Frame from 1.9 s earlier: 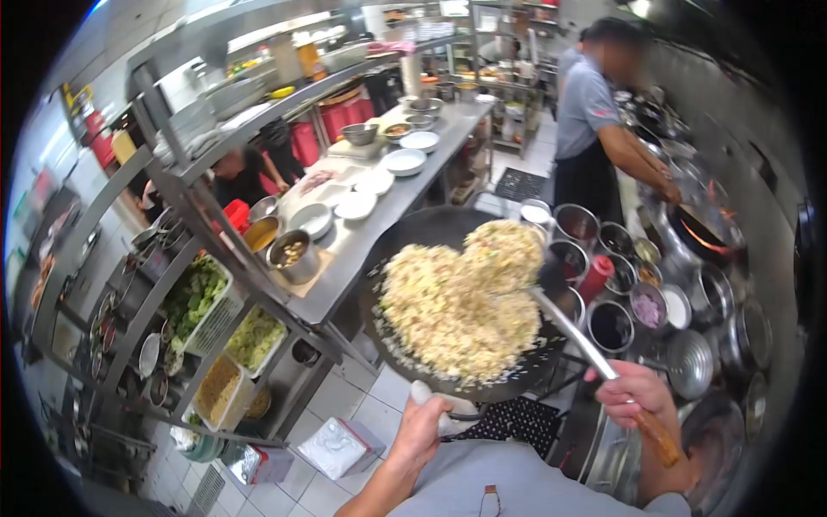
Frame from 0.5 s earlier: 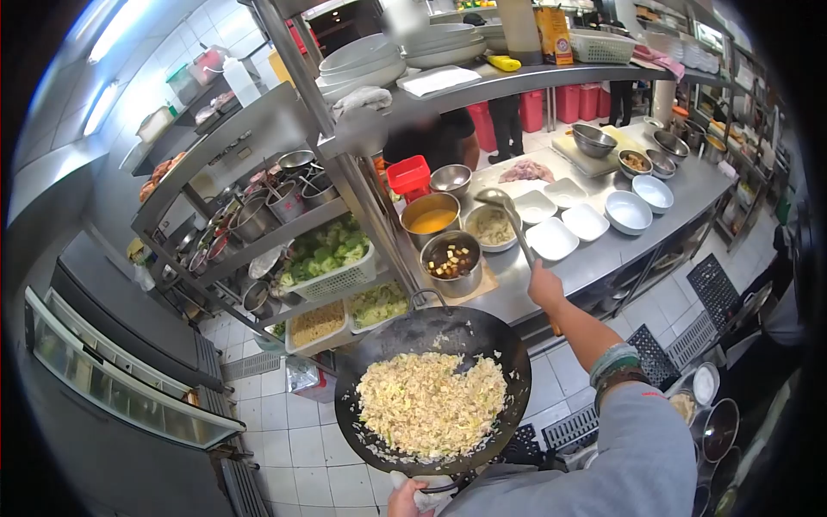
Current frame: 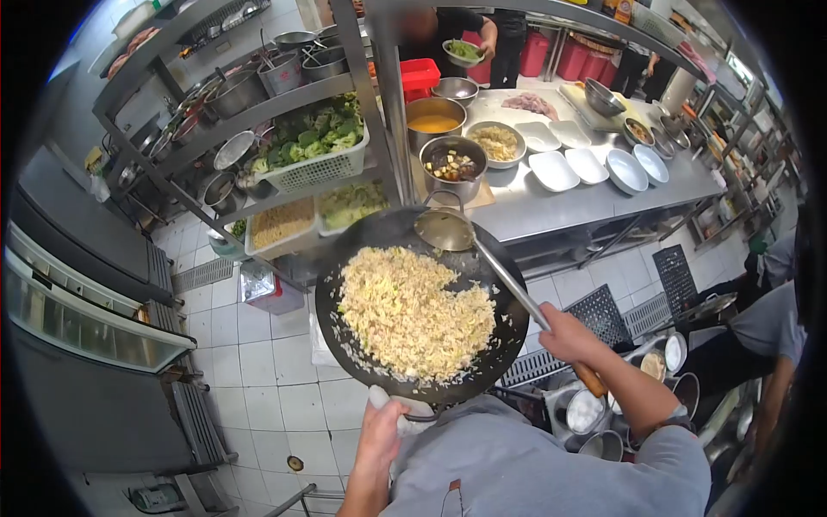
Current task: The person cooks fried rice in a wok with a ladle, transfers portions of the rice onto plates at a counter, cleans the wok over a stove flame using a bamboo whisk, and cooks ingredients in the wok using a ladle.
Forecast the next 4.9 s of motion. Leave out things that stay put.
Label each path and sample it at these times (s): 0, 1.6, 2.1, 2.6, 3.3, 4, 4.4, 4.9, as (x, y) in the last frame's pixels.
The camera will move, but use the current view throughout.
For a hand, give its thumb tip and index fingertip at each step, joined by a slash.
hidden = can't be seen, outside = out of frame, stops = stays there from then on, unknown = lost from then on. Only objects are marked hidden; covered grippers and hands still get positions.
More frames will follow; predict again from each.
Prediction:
black wok: (421, 305) (444, 293) (434, 299) (424, 305) (319, 337) (456, 334) (531, 278) (513, 275)
steel ladle with wooden handle: (508, 283) (602, 203) (588, 191) (576, 181) (483, 262) (528, 362) (602, 295) (593, 208)
grey-white cloth: (403, 408) (426, 410) hidden hidden (363, 450) (426, 432) (484, 367) (468, 376)
left hand: (405, 408)/(405, 384) (435, 413)/(439, 401) unknown
right hand: (546, 334)/(543, 316) (606, 224)/(618, 231) unknown

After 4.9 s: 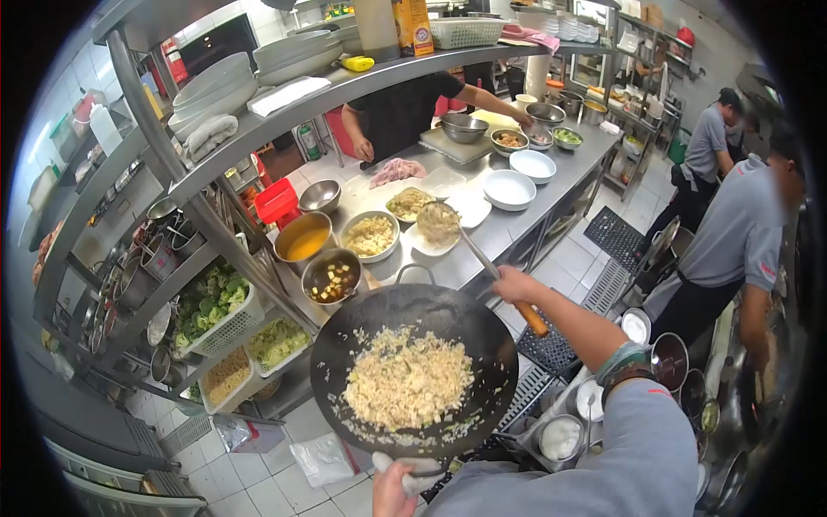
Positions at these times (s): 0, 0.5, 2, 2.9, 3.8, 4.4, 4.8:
black wok: (413, 371) (358, 434) (369, 432) (387, 397) (353, 445) (283, 498) (329, 494)
steel ladle with wooden handle: (478, 256) (459, 263) (442, 449) (492, 258) (427, 370) (361, 440) (387, 481)
grey-white cloth: (411, 472) hidden (390, 510) (400, 497) outside outside outside
left hand: (408, 466)/(409, 452) outside (387, 505)/(391, 491) (394, 494)/(401, 483) outside outside outside
right hand: (493, 289)/(499, 285) (505, 338)/(505, 321) (468, 474)/(471, 472) (503, 279)/(505, 283) (501, 417)/(497, 398) (431, 479)/(427, 467) (427, 496)/(427, 491)

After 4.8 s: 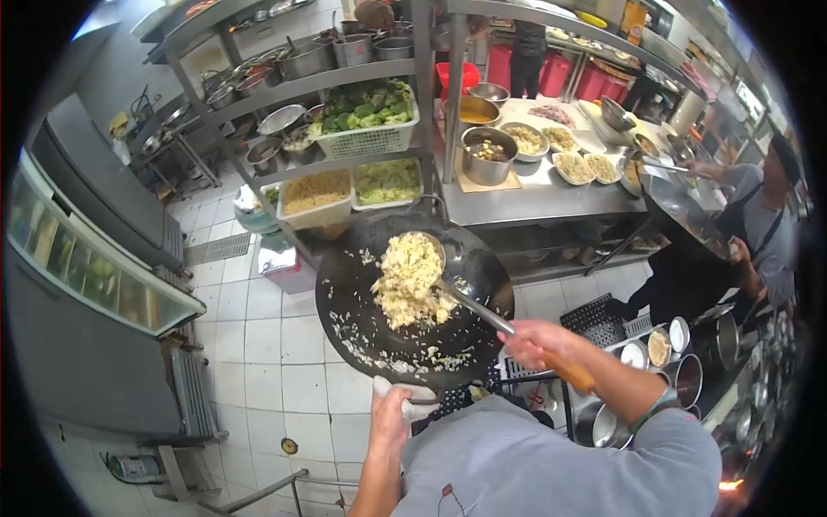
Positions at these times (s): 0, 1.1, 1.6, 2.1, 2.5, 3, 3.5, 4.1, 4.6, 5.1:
black wok: (413, 302) hidden hidden (417, 281) (342, 291) (361, 299) (456, 286) (488, 258) (491, 257) (481, 264)
steel ladle with wooden handle: (481, 311) hidden hidden (541, 241) (481, 274) (418, 336) (574, 178) (571, 153) (590, 195) (604, 181)
grey-white cloth: (407, 397) hidden hidden hidden (363, 393) (360, 370) (426, 396) hidden hidden hidden

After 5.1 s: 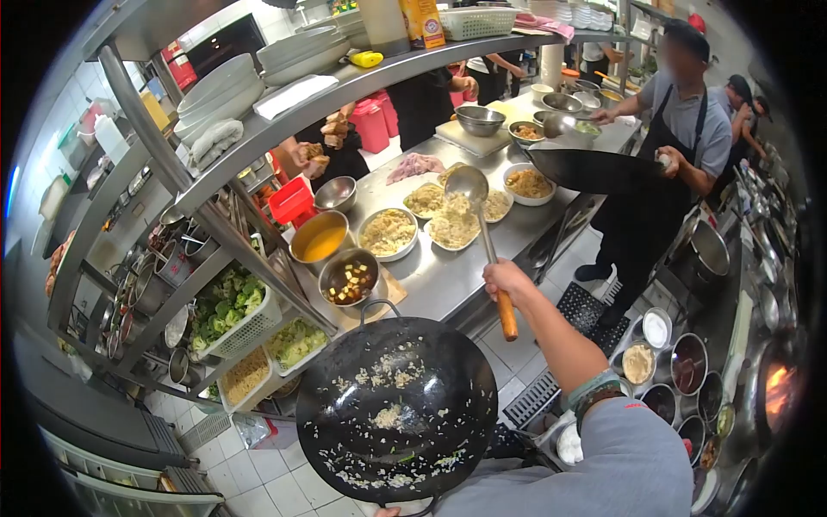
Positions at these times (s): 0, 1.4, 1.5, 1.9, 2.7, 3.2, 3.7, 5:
black wok: (397, 408) hidden hidden (384, 413) outside outside outside outside
steel ladle with wooden handle: (486, 240) hidden hidden (411, 240) hidden outside outside hidden
grey-white cloth: hidden hidden hidden (344, 502) (336, 493) outside outside (558, 487)

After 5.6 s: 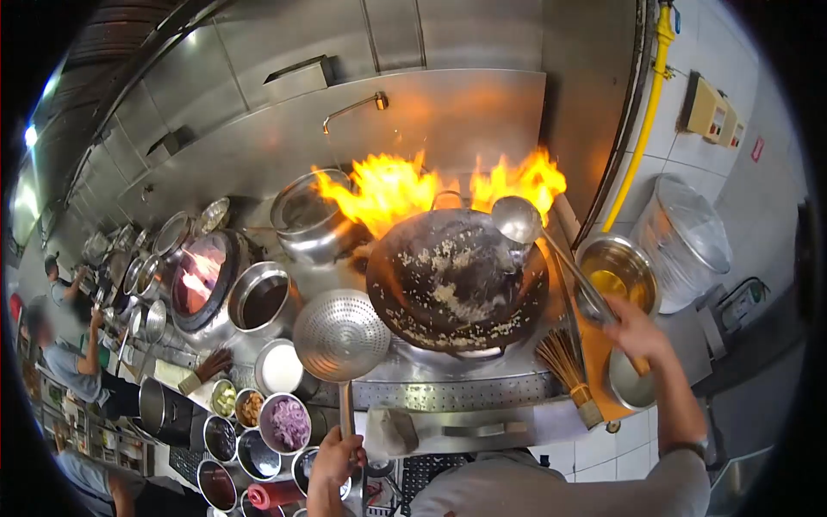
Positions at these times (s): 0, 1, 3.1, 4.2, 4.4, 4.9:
steel ladle with wooden handle: (570, 269) (543, 234) (400, 324) (403, 279) (406, 269) (384, 286)
perforated steel skimmer: (341, 341) (303, 205) (348, 321) stops
bamboo whisk: (569, 376) (569, 376) (554, 338) (465, 255) (466, 263) (500, 243)
left hand: (358, 435)/(355, 431) (287, 237)/(278, 219) (398, 354)/(398, 347) (389, 286)/(371, 281) (385, 272)/(371, 265) (346, 336)/(341, 323)
right hand: (607, 330)/(599, 310) (591, 319)/(588, 281) (560, 377)/(573, 344) (480, 276)/(477, 268) (491, 273)/(490, 268) (516, 255)/(514, 228)

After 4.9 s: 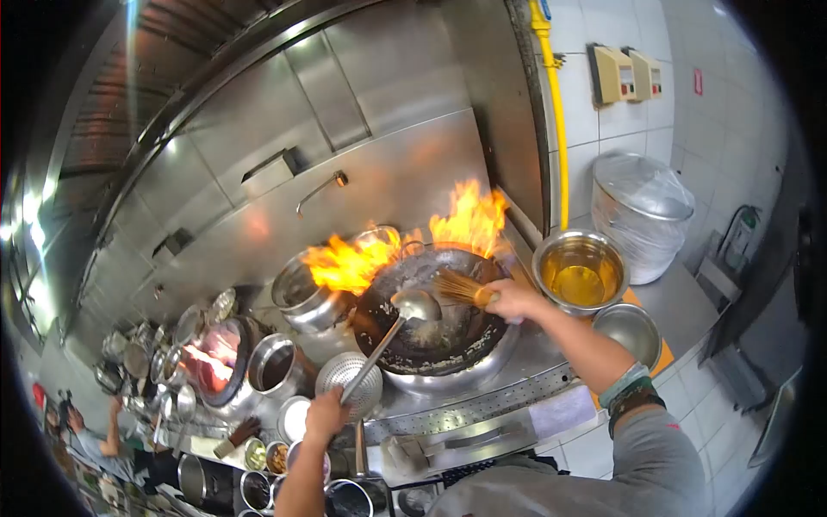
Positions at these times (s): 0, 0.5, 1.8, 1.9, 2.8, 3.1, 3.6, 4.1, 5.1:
steel ladle with wooden handle: (375, 355) (351, 335) (364, 356) (372, 349) (476, 308) (436, 329) (493, 303) (572, 295) (566, 259)
bamboo whisk: (473, 293) (470, 293) (462, 277) (448, 268) (482, 268) (446, 301) (558, 240) (468, 286) (424, 315)
left hand: (348, 405)/(343, 394) (329, 381)/(330, 379) (349, 420)/(343, 418) (363, 414)/(355, 414) (470, 358)/(468, 361) (437, 380)/(435, 379) (511, 359)/(502, 360) (594, 306)/(591, 311) (468, 369)/(460, 369)
right hand: (490, 301)/(485, 275) (496, 308)/(475, 286) (484, 283)/(474, 273) (484, 282)/(476, 268) (516, 302)/(511, 282) (482, 319)/(474, 300) (583, 281)/(585, 258) (507, 288)/(496, 270) (452, 305)/(445, 301)

